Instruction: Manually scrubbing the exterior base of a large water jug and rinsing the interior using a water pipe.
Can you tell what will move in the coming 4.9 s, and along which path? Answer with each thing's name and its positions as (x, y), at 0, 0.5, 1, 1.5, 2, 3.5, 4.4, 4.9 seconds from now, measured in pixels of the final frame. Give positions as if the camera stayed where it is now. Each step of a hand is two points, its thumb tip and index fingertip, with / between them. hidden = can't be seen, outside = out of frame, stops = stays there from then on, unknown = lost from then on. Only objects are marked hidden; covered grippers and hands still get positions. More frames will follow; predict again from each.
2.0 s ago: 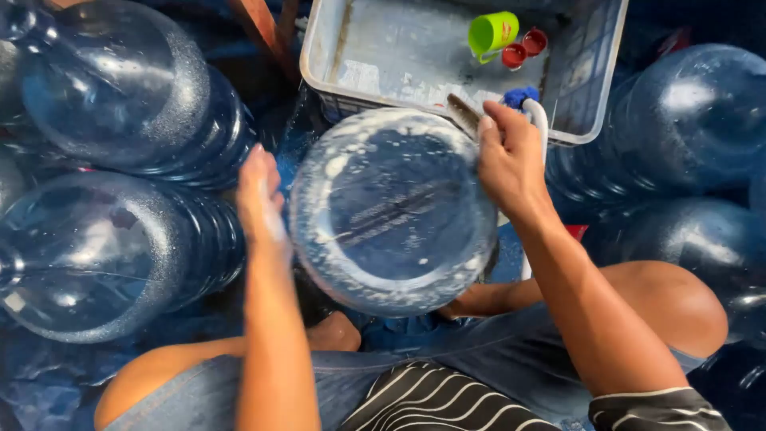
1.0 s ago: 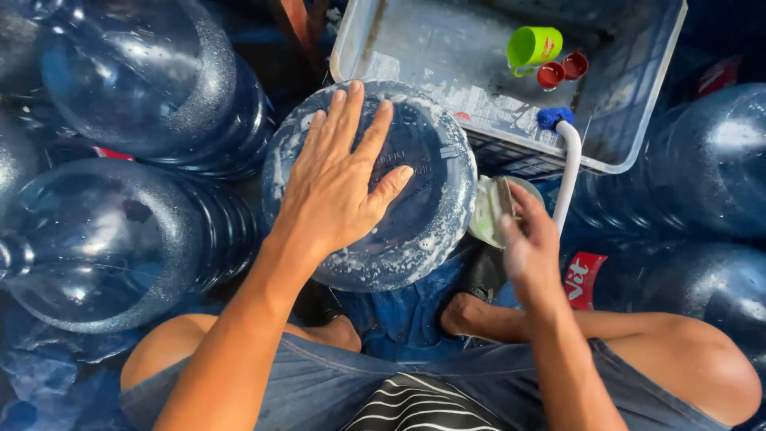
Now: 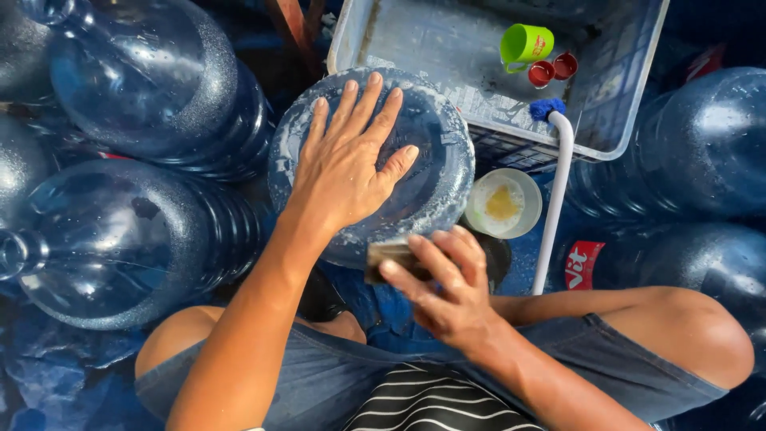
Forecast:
large soapy blue water jug: (371, 170) (381, 177) (382, 179) (375, 171) (376, 170) (382, 184) (373, 173) (374, 175)
small brown scouring pad: (393, 262) (467, 179) (440, 253) (484, 207) (442, 227) (459, 180) (420, 267) (485, 205)
left hand: (412, 150)/(396, 90) (429, 162)/(418, 102) (421, 165)/(423, 113) (408, 158)/(423, 112) (411, 155)/(430, 114) (406, 173)/(435, 145) (401, 162)/(424, 129) (401, 167)/(425, 132)
right hand: (413, 293)/(389, 267) (495, 197)/(471, 171) (452, 279)/(446, 249) (481, 231)/(496, 209) (452, 249)/(456, 228) (497, 211)/(469, 180) (421, 283)/(425, 276) (484, 230)/(496, 206)

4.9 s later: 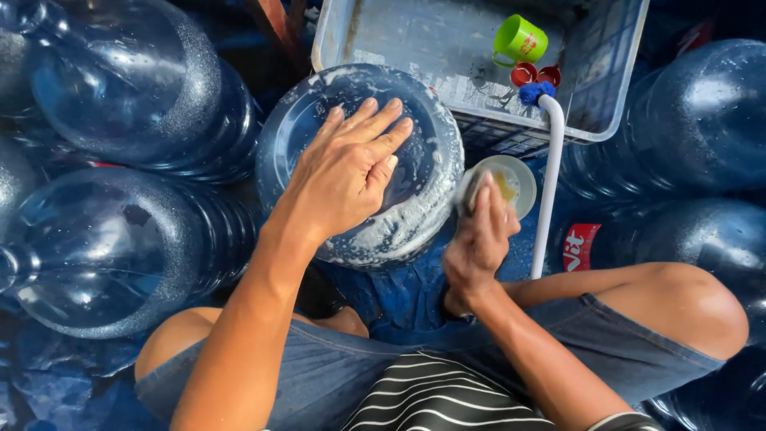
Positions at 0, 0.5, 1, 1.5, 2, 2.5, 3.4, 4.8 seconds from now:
small brown scouring pad: (474, 192) (425, 204) (451, 158) (428, 238) (474, 206) (440, 218) (436, 174) (426, 232)
left hand: (386, 159)/(409, 121) (391, 165)/(431, 143) (382, 168)/(420, 135) (381, 158)/(408, 133) (401, 174)/(413, 151) (406, 175)/(414, 167) (401, 183)/(417, 131) (392, 164)/(401, 134)
right hand: (474, 217)/(485, 192) (455, 238)/(432, 207) (498, 186)/(456, 153) (440, 259)/(441, 238) (478, 278)/(478, 212) (451, 244)/(451, 217) (478, 202)/(442, 166) (430, 266)/(436, 239)

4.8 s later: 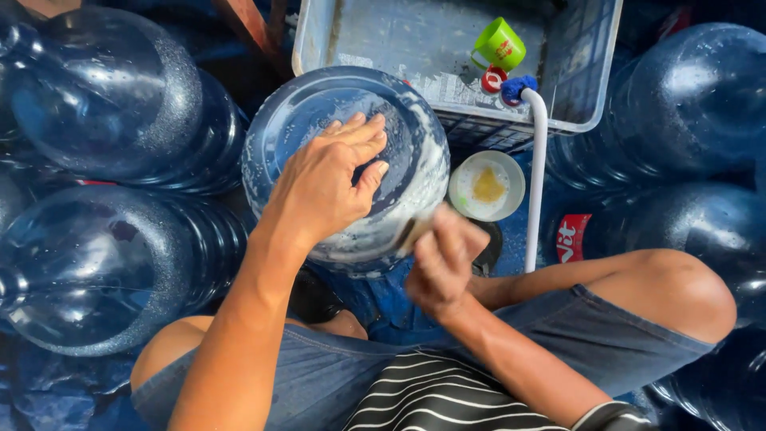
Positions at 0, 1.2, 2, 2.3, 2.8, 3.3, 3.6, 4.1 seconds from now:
large soapy blue water jug: (346, 172) (366, 185) (377, 212) (371, 206) (369, 191) (361, 197) (364, 198) (361, 192)
small brown scouring pad: (414, 233) (437, 165) (356, 245) (357, 220) (373, 146) (414, 183) (441, 171) (465, 215)
left hand: (378, 168)/(386, 137) (369, 190)/(407, 170) (319, 171)/(370, 86) (315, 169)/(353, 76) (326, 179)/(359, 80) (389, 184)/(386, 132) (393, 193)/(394, 142) (392, 187)/(395, 139)
right hand: (420, 267)/(424, 239) (475, 183)/(444, 160) (409, 263)/(346, 242) (403, 235)/(340, 222) (433, 171)/(376, 143) (470, 195)/(415, 174) (481, 210)/(430, 179) (464, 238)/(479, 218)

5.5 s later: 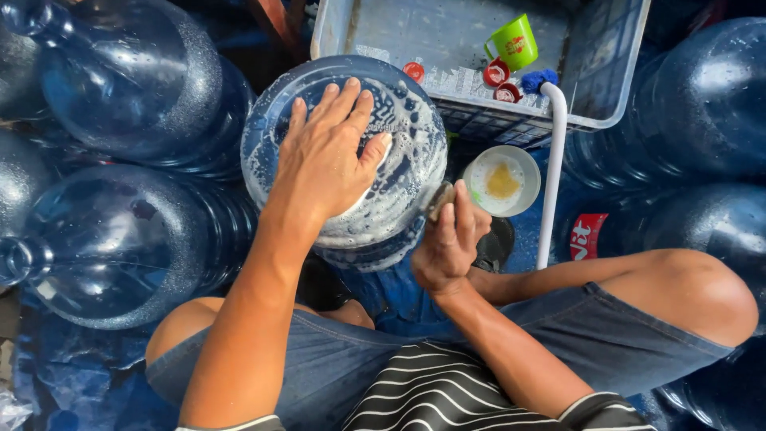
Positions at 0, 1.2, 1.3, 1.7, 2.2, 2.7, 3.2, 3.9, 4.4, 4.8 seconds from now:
large soapy blue water jug: (345, 164) (359, 183) (356, 184) (362, 190) (348, 181) (350, 188) (354, 186) (356, 213) (334, 185) (338, 181)
small brown scouring pad: (442, 201) (398, 277) (443, 231) (458, 177) (380, 280) (461, 207) (428, 226) (394, 281) (442, 222) (444, 217)
left hand: (384, 135)/(365, 91) (394, 184)/(407, 144) (391, 189)/(403, 147) (387, 193)/(414, 161) (380, 174)/(380, 128) (385, 193)/(389, 147) (389, 200)/(404, 162) (367, 219)/(396, 185) (368, 176)/(358, 130) (372, 171)/(364, 125)
right hand: (440, 215)/(451, 204) (409, 295)/(394, 282) (465, 272)/(448, 230) (481, 202)/(464, 174) (400, 295)/(384, 292) (462, 234)/(476, 212) (451, 254)/(438, 227) (442, 303)/(392, 280) (441, 246)/(452, 227) (437, 243)/(448, 223)

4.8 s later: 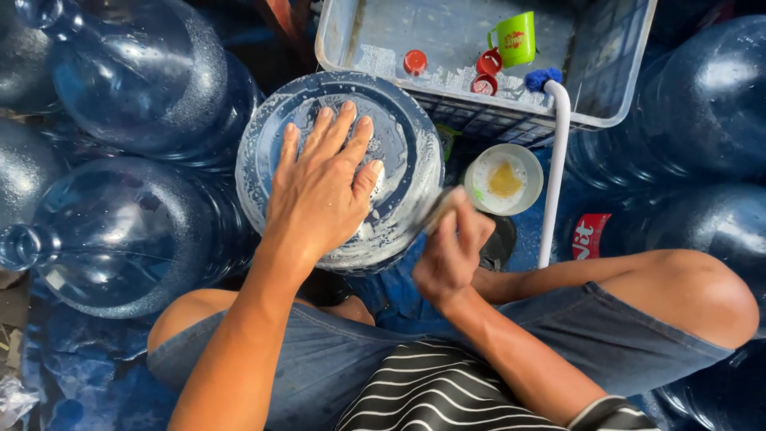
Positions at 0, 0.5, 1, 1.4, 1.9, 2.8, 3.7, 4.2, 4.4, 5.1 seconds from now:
large soapy blue water jug: (340, 174) (352, 195) (360, 199) (360, 202) (345, 195) (311, 169) (322, 171) (322, 176) (324, 176) (325, 170)
small brown scouring pad: (444, 211) (408, 248) (393, 207) (344, 258) (429, 141) (370, 257) (428, 179) (397, 248) (427, 188) (436, 180)
left hand: (373, 164)/(366, 118) (376, 197)/(398, 166) (346, 170)/(351, 114) (326, 184)/(365, 108) (342, 190)/(367, 127) (345, 150)/(333, 99) (369, 169)/(365, 120) (370, 175)/(372, 128) (375, 176)/(375, 129) (377, 174)/(381, 130)
right hand: (437, 237)/(448, 216) (446, 277)/(417, 247) (428, 231)/(397, 206) (400, 275)/(336, 256) (470, 169)/(431, 141) (385, 264)/(373, 266) (431, 210)/(437, 184) (407, 257)/(403, 251) (429, 215)/(444, 192) (438, 210)/(447, 183)

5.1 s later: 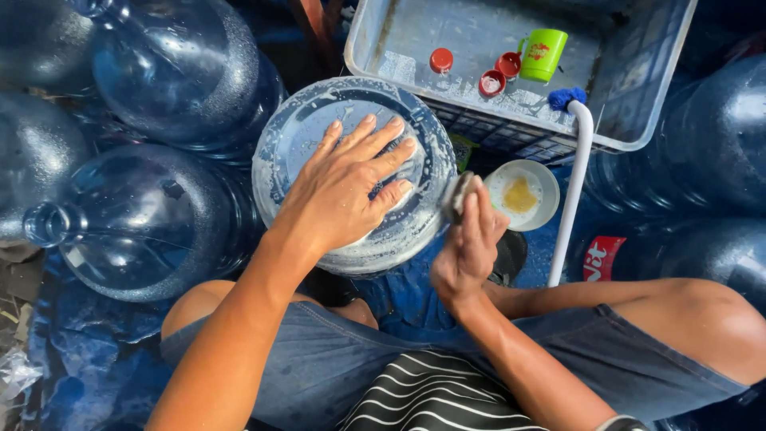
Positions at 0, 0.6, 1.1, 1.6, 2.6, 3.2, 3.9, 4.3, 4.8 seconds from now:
large soapy blue water jug: (354, 176) (362, 182) (366, 191) (366, 197) (357, 180) (355, 180) (357, 196) (369, 210) (355, 210)
small brown scouring pad: (462, 195) (475, 190) (419, 247) (466, 162) (462, 217) (438, 243) (471, 199) (383, 98) (430, 155)
left hand: (405, 185)/(413, 142) (403, 197)/(426, 167) (396, 205)/(421, 162) (385, 194)/(387, 149) (401, 167)/(390, 131) (400, 179)/(391, 137) (403, 221)/(411, 181) (423, 236)/(427, 193) (408, 233)/(414, 190)
right hand: (460, 225)/(473, 200) (483, 218)/(488, 189) (470, 268)/(418, 244) (487, 187)/(473, 153) (448, 238)/(465, 219) (421, 290)/(443, 248) (470, 226)/(476, 195) (425, 127)/(372, 86) (463, 203)/(423, 150)

